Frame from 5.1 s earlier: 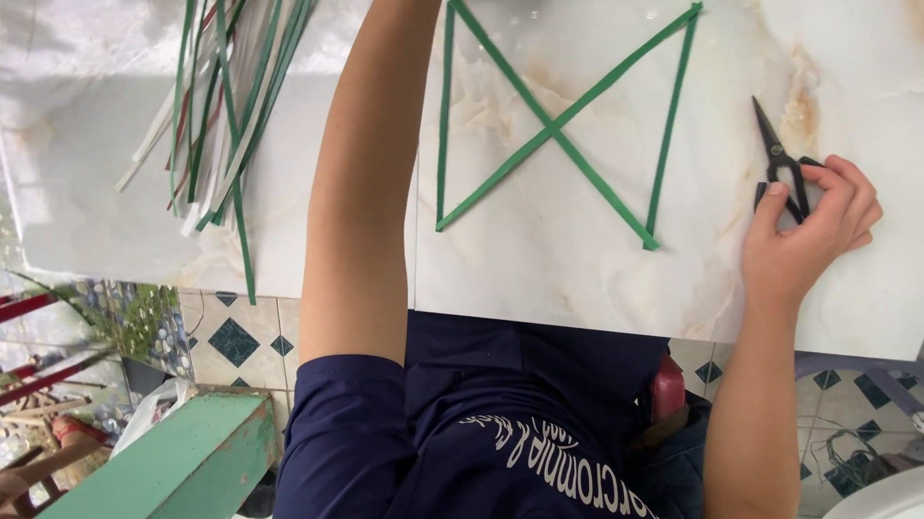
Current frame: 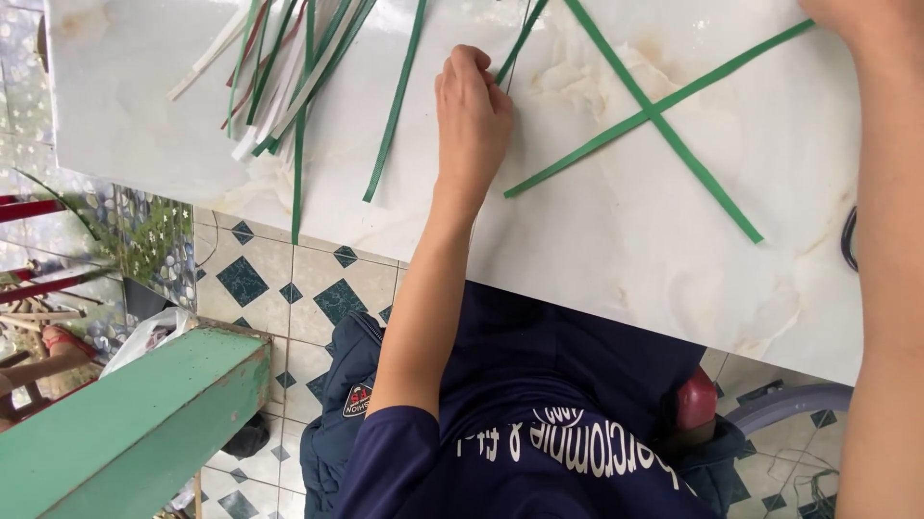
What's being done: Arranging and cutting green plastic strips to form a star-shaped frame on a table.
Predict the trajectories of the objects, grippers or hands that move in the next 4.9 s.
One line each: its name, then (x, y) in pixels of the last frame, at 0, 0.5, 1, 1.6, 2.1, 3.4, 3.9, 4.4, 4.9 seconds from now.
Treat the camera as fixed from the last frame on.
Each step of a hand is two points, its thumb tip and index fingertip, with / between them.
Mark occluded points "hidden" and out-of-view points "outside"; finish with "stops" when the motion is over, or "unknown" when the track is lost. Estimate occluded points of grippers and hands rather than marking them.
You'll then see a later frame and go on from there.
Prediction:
short green plastic strip: (517, 48) (483, 81) (479, 120) (560, 195) (564, 198) (583, 218) (629, 196) (721, 139) (721, 139)
short dark green plastic strip: hidden outside (806, 39) (571, 191) (566, 202) (584, 216) (770, 213) (762, 230) (574, 231)
left hand: (476, 97)/(486, 76) (467, 109)/(463, 120) (475, 131)/(479, 138) (560, 218)/(561, 211) (562, 219)/(562, 204) (572, 244)/(568, 239) (620, 206)/(615, 209) (677, 185)/(678, 156) (505, 293)/(506, 298)

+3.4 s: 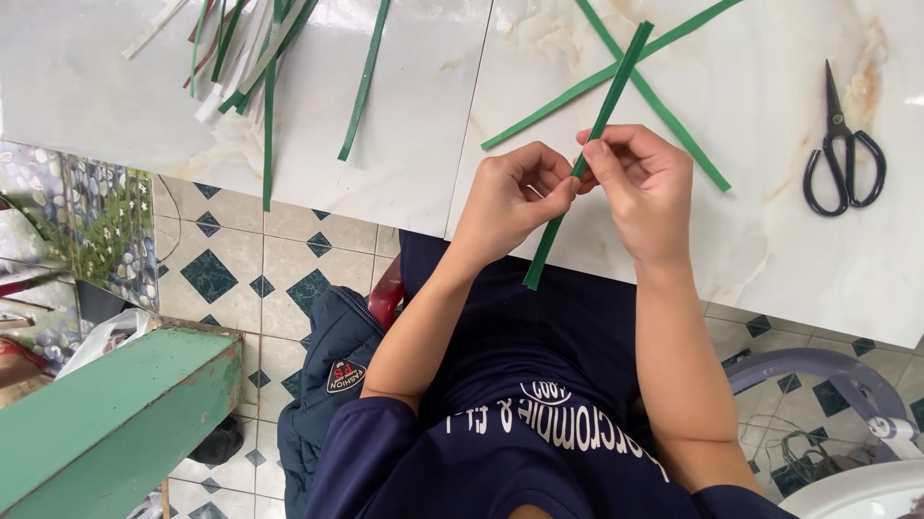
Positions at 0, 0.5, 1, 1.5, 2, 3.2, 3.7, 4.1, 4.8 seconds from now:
short green plastic strip: (588, 156) (632, 132) (721, 76) stops
short dark green plastic strip: (588, 156) (760, 150) (754, 166) (578, 172) (555, 164) (562, 182) (565, 188) (564, 184) (658, 170)
long green plastic strip: (270, 104) (270, 104) (270, 104) (270, 104) (270, 104) (290, 50) (270, 104) stops
left hand: (576, 184)/(571, 181) (622, 145)/(617, 149) (679, 116)/(677, 90) (511, 239)/(511, 247) (456, 199)/(457, 204) (286, 110)/(284, 101) unknown
right hand: (594, 139)/(585, 143) (780, 134)/(770, 139) (772, 152)/(766, 160) (604, 140)/(586, 161) (569, 133)/(549, 161) (567, 150)/(548, 177) (569, 157)/(551, 179) (566, 158)/(548, 178) (665, 141)/(648, 148)

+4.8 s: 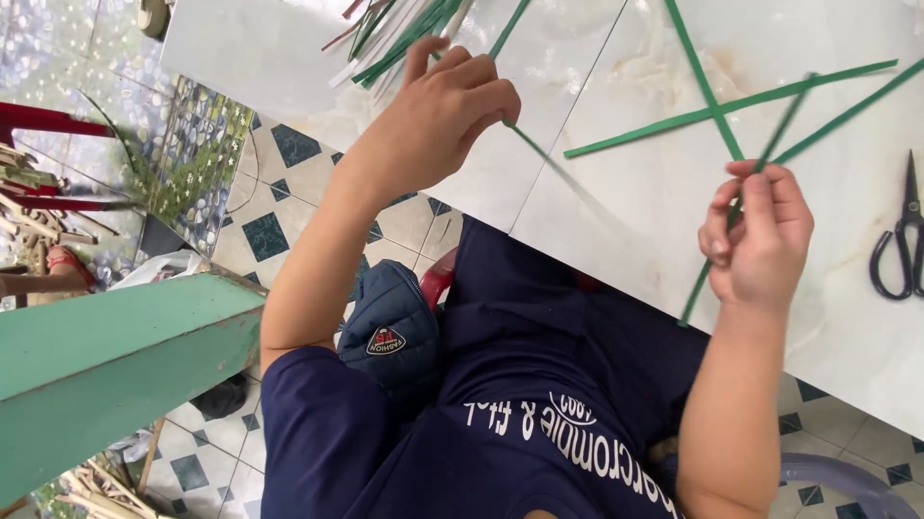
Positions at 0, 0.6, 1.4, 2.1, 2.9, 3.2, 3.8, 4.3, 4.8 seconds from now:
short dark green plastic strip: (741, 199) (597, 244) (632, 237) (623, 216) (619, 217) (650, 198) (660, 187) (671, 190) (678, 185)
light green plastic strip: (527, 141) (561, 143) (606, 162) (631, 174) (633, 183) (672, 175) (677, 159) (684, 170) (693, 165)
left hand: (500, 107)/(503, 122) (508, 103)/(540, 122) (609, 181)/(620, 179) (624, 209)/(630, 180) (622, 212)/(628, 181) (637, 260)/(628, 228) (616, 250)/(596, 257) (644, 255)/(610, 270) (644, 255)/(617, 277)
right hand: (753, 173)/(734, 177) (602, 233)/(576, 242) (636, 221)/(605, 211) (637, 198)/(634, 194) (630, 190)/(619, 198) (688, 153)/(675, 167) (687, 142)/(681, 152) (713, 135)/(701, 146) (694, 152)/(693, 160)

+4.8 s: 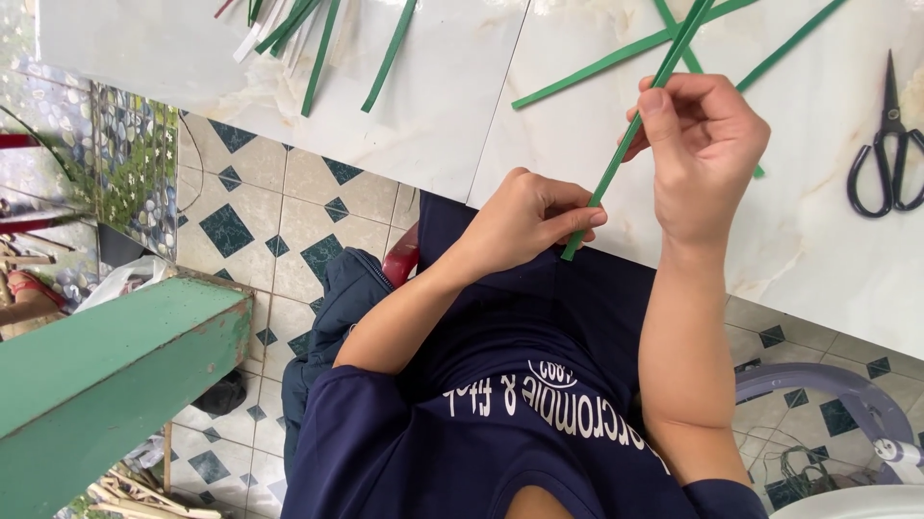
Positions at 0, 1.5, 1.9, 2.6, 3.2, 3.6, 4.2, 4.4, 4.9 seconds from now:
black scissors: (891, 134) (902, 131) (908, 124) (858, 134) (856, 127) outside outside outside outside
short dark green plastic strip: (635, 130) (755, 51) (824, 3) (689, 70) (685, 66) (762, 43) (732, 0) stops
light green plastic strip: (650, 104) (777, 46) (826, 4) (838, 73) (840, 70) (905, 55) outside outside outside
left hand: (605, 215)/(580, 242) (745, 55)/(708, 105) (816, 5)/(761, 65) (841, 68)/(776, 113) (834, 64)/(776, 103) (916, 53)/(865, 86) outside/(847, 31) outside/(838, 27) outside/(848, 19)
right hand: (650, 88)/(650, 96) (878, 172)/(919, 141) (849, 167)/(861, 152) (804, 170)/(792, 155) (808, 125)/(814, 147) (923, 105)/(885, 134) (895, 38)/(881, 100) (877, 32)/(883, 96) (896, 17)/(882, 83)

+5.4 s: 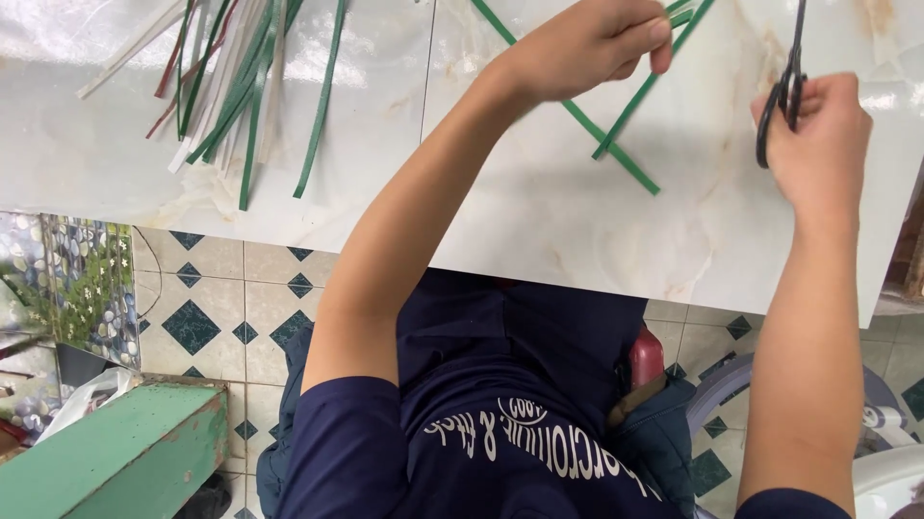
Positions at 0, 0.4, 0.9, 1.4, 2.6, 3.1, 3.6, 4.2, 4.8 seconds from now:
black scissors: (790, 79) (764, 118) (736, 143) stops
short dark green plastic strip: (676, 9) (463, 114) (498, 115) (460, 161) (537, 188) (538, 189) (539, 190) (523, 215) (511, 211)
light green plastic strip: (679, 20) (473, 117) (504, 119) (532, 111) (533, 85) stops
green plastic strip: hidden hidden hidden hidden hidden hidden (163, 92) (420, 181) (512, 191)
left hand: (658, 29)/(650, 75) outside/(556, 17) (500, 3)/(541, 14) (462, 111)/(476, 108) (272, 29)/(256, 29) unknown
right hand: (761, 98)/(796, 100) (766, 148)/(782, 125) (555, 182)/(557, 154) (515, 164)/(511, 165) (539, 198)/(530, 202) (540, 196)/(528, 197) (540, 197)/(526, 196) (521, 233)/(520, 232) (515, 222)/(504, 213)

